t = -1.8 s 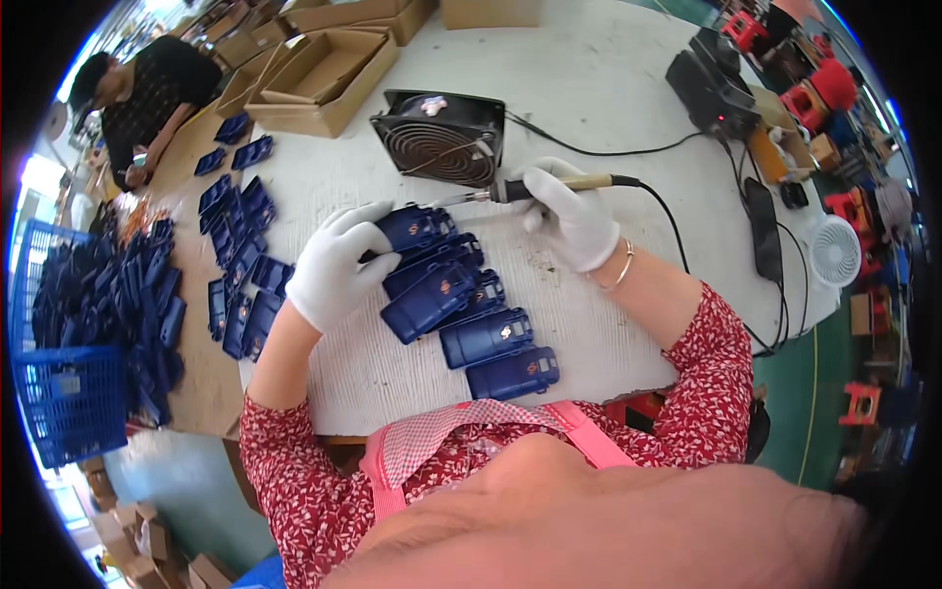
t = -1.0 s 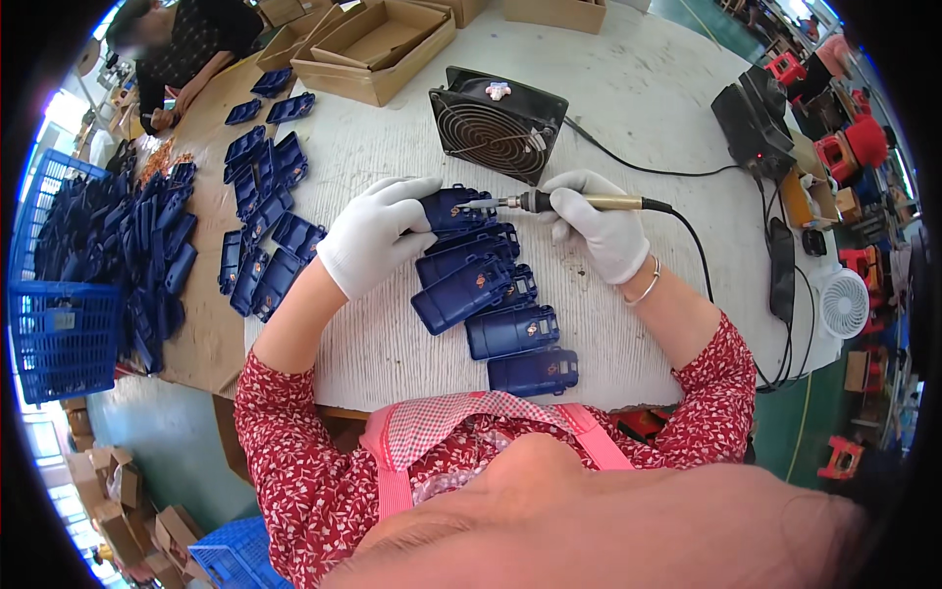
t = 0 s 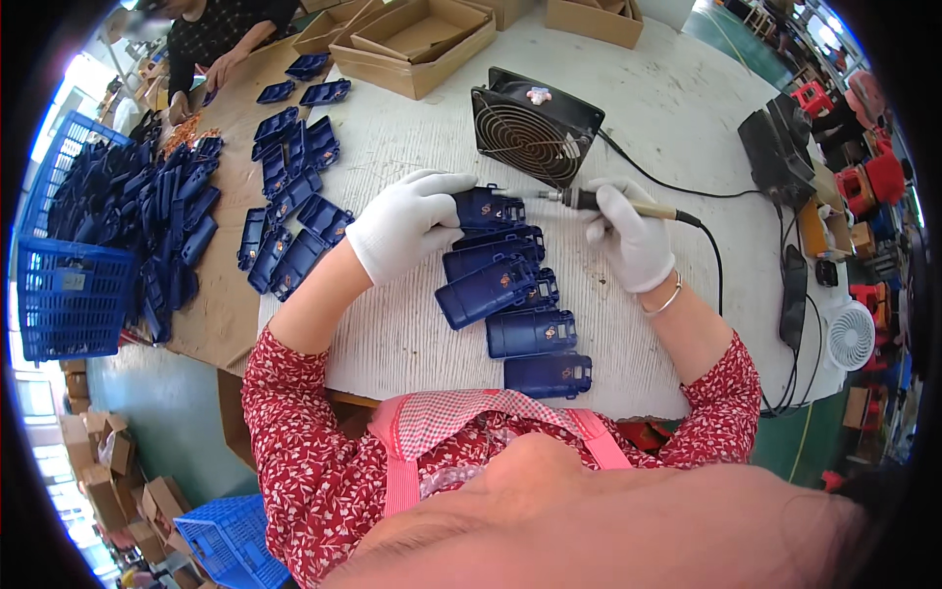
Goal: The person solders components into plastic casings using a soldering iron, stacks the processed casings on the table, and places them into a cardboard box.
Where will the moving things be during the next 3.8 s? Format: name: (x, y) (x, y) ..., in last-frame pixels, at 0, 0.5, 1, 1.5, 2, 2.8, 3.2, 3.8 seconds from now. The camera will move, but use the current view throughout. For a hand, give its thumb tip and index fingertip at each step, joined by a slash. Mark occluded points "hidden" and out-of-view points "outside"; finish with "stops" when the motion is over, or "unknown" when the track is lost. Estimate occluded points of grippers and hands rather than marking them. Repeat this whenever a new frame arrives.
soldering iron: (595, 202) (613, 193) (598, 188) (597, 189) (602, 190) (605, 191) (604, 184) (617, 166)
stack of blue plastic casings: (493, 239) (493, 239) (493, 239) (496, 268) (495, 285) (379, 273) (221, 367) hidden
left hand: (454, 236)/(447, 228) (455, 230)/(452, 207) (466, 278)/(483, 187) (477, 296)/(499, 218) (476, 298)/(490, 245) (382, 294)/(382, 244) (224, 373)/(222, 349) (271, 367)/(211, 373)
right hand: (604, 191)/(591, 191) (615, 182)/(600, 185) (609, 174)/(598, 180) (603, 173)/(591, 180) (606, 174)/(589, 181) (598, 202)/(590, 183) (608, 189)/(595, 169) (619, 169)/(603, 158)

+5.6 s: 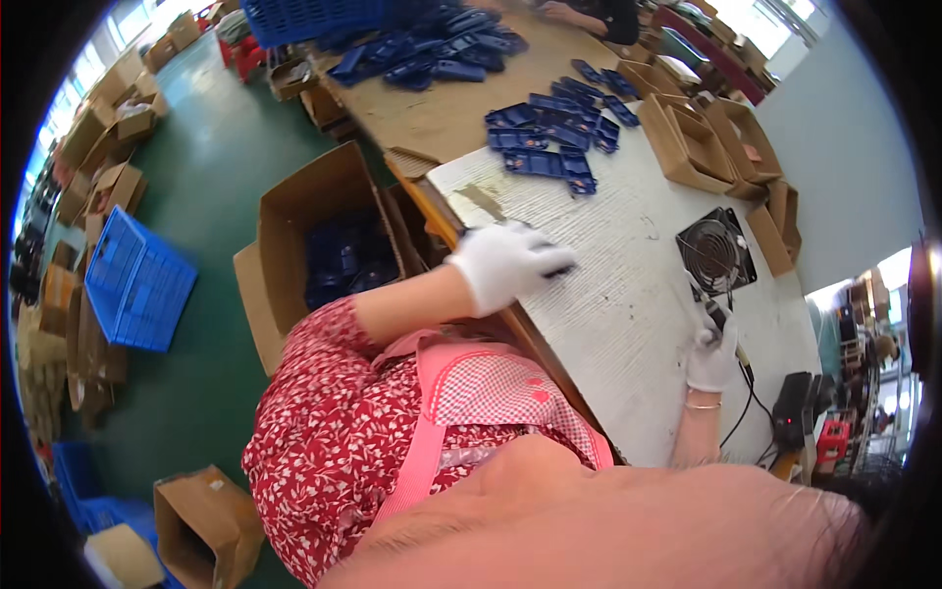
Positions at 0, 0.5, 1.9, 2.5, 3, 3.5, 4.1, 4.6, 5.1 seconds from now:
blue plastic casing: (577, 171) (577, 171) (577, 171) (577, 171) (577, 171) (577, 171) (577, 171) (577, 171) (665, 243)
blue plastic casing: (534, 163) (534, 163) (534, 163) (534, 163) (534, 163) (534, 163) (534, 163) (610, 216) (629, 235)
blue plastic casing: (567, 135) (567, 135) (567, 135) (567, 135) (567, 135) (567, 135) (567, 135) (651, 186) (681, 200)
blue plastic casing: (511, 116) (511, 116) (511, 116) (511, 116) (511, 116) (511, 116) (565, 134) (612, 152) (626, 166)
blue plastic casing: (517, 140) (517, 140) (517, 140) (517, 140) (517, 140) (517, 140) (577, 166) (624, 190) hidden
left hand: (544, 274)/(561, 259) (359, 191)/(352, 167) (634, 382)/(655, 369) (621, 393)/(657, 363) (630, 393)/(655, 376) (655, 416)/(669, 394) (534, 183)/(556, 131) (620, 216)/(629, 181) (637, 233)/(646, 233)

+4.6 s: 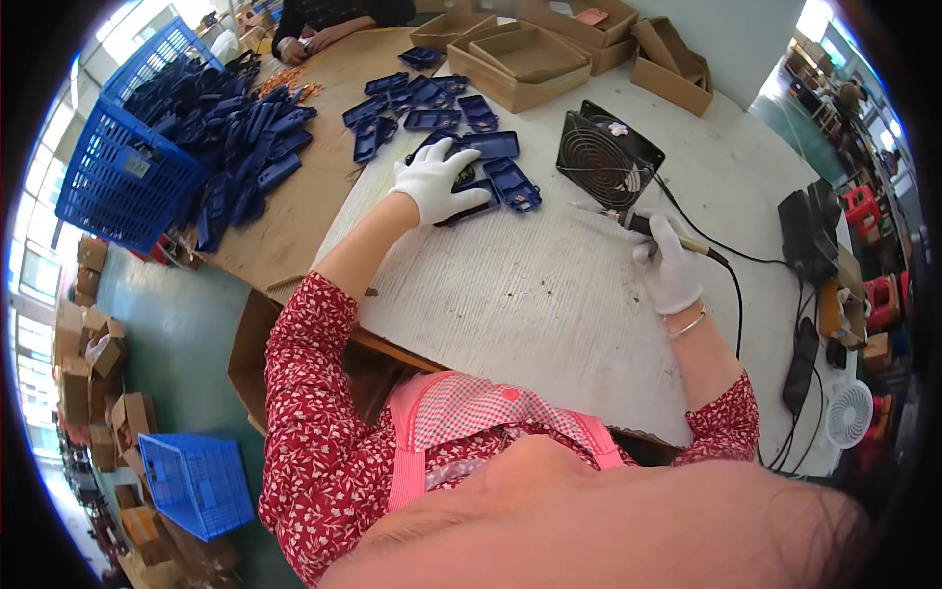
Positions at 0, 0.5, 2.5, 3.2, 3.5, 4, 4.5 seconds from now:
soldering iron: (651, 228) (651, 227) (636, 235) (634, 240) (634, 239) (652, 232) (655, 232)
blue plastic casing: (511, 184) (532, 192) (546, 211) stops
blue plastic casing: (468, 206) (494, 213) (504, 243) (504, 243) (504, 243) (507, 247) (510, 232)
blue plastic casing: (487, 146) (516, 142) stops
blue plastic casing: (431, 146) (472, 133) stops
left hand: (482, 194)/(472, 152) (507, 198)/(517, 191) (532, 197)/(537, 189) (535, 198)/(539, 191) (533, 199)/(537, 191) (507, 241)/(511, 222) (511, 214)/(541, 195)
right hand: (659, 217)/(641, 219) (663, 216)/(646, 219) (643, 231)/(634, 227) (642, 233)/(631, 231) (640, 235)/(631, 232) (663, 221)/(649, 225) (666, 221)/(652, 224)

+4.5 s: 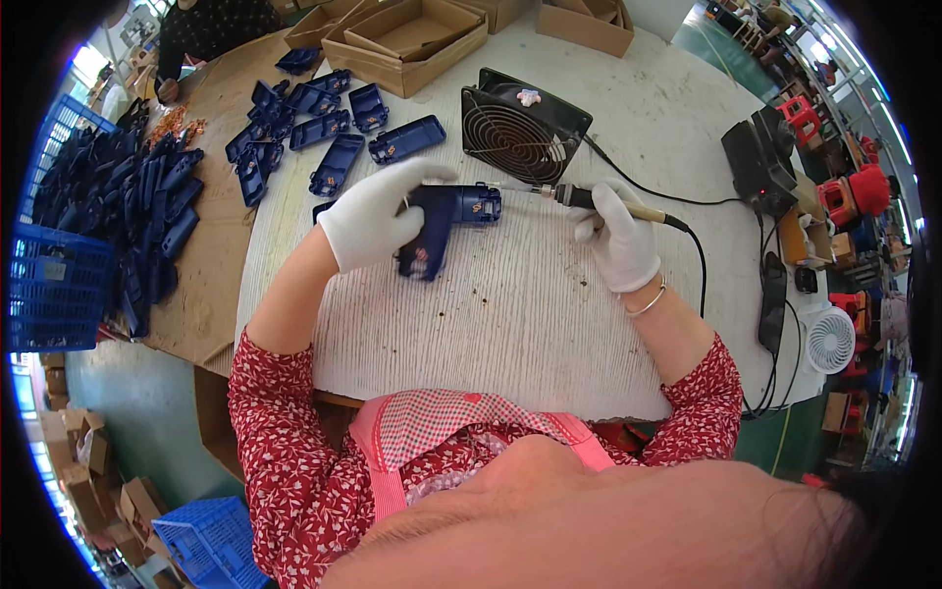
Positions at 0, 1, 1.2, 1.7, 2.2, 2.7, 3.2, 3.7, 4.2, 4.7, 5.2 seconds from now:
soldering iron: (592, 200) (567, 210) (567, 210) (564, 217) (572, 210) (588, 202) (596, 200) (591, 198) (585, 198) (578, 203) (570, 209)
blue plastic casing: (425, 239) (463, 203) (464, 203) (465, 204) (466, 210) (474, 235) stops
blue plastic casing: (408, 140) (408, 140) (408, 140) (408, 140) (408, 140) (410, 147) (395, 152) (400, 156) (405, 159) (455, 196) (462, 202)
left hand: (422, 219)/(452, 188) (436, 187)/(426, 183) unknown
right hand: (603, 187)/(587, 192) (577, 207)/(563, 199) (576, 207)/(562, 199) (573, 212)/(559, 203) (585, 203)/(568, 199) (596, 188)/(577, 190) (580, 191)/(563, 195) (578, 191)/(563, 192) (577, 189)/(563, 192) (576, 195)/(560, 190) (574, 201)/(563, 202)

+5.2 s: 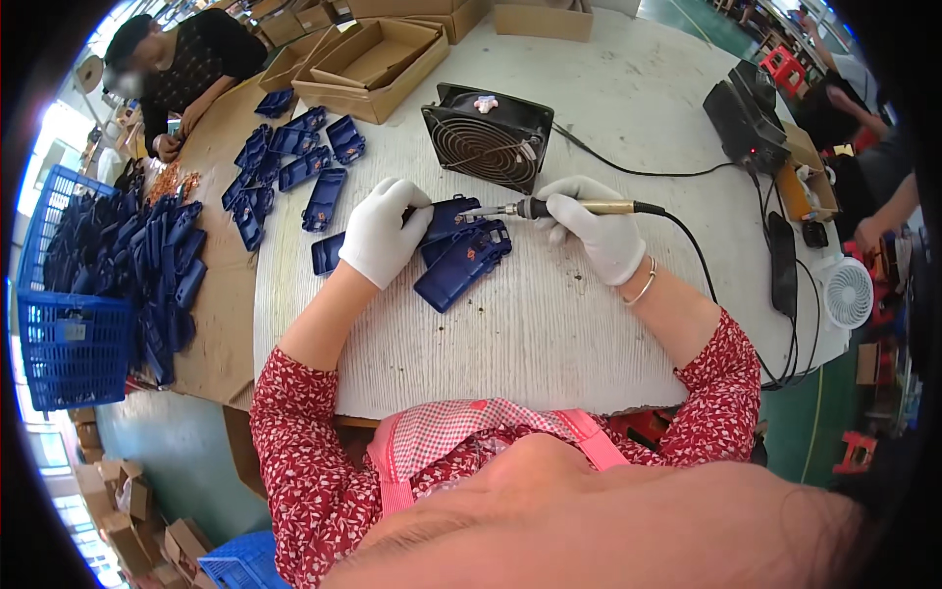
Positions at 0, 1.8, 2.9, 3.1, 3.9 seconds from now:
soldering iron: (553, 208) (549, 213) (568, 195) (565, 198) (548, 206)
blue plastic casing: (446, 219) (439, 219) (450, 252) stops
blue plastic casing: (324, 199) (324, 199) (342, 186) (404, 203) (434, 215)
left hand: (427, 212)/(422, 207) (426, 210)/(422, 206) (333, 169)/(330, 127) (384, 190)/(384, 175) (419, 205)/(410, 200)
right hand: (556, 199)/(546, 201) (553, 207)/(542, 204) (576, 183)/(559, 188) (571, 186)/(555, 188) (553, 203)/(540, 200)

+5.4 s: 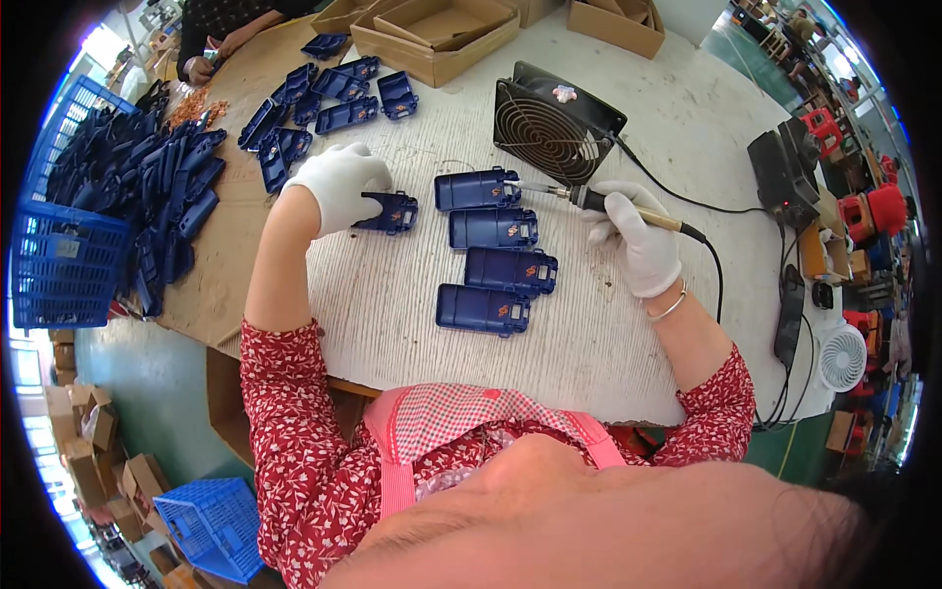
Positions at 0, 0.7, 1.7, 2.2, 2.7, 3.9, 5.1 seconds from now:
blue plastic casing: (383, 212) (492, 186) (498, 192) (498, 194) (499, 209) (487, 226) (487, 226)
blue plastic casing: (346, 115) (346, 115) (346, 115) (346, 115) (346, 115) (406, 177) (489, 196)
left hand: (373, 197)/(376, 186) (462, 174)/(466, 167) (471, 179)/(474, 173) (472, 179)/(474, 172) (478, 193)/(481, 180) (396, 168)/(390, 150) (469, 177)/(473, 168)

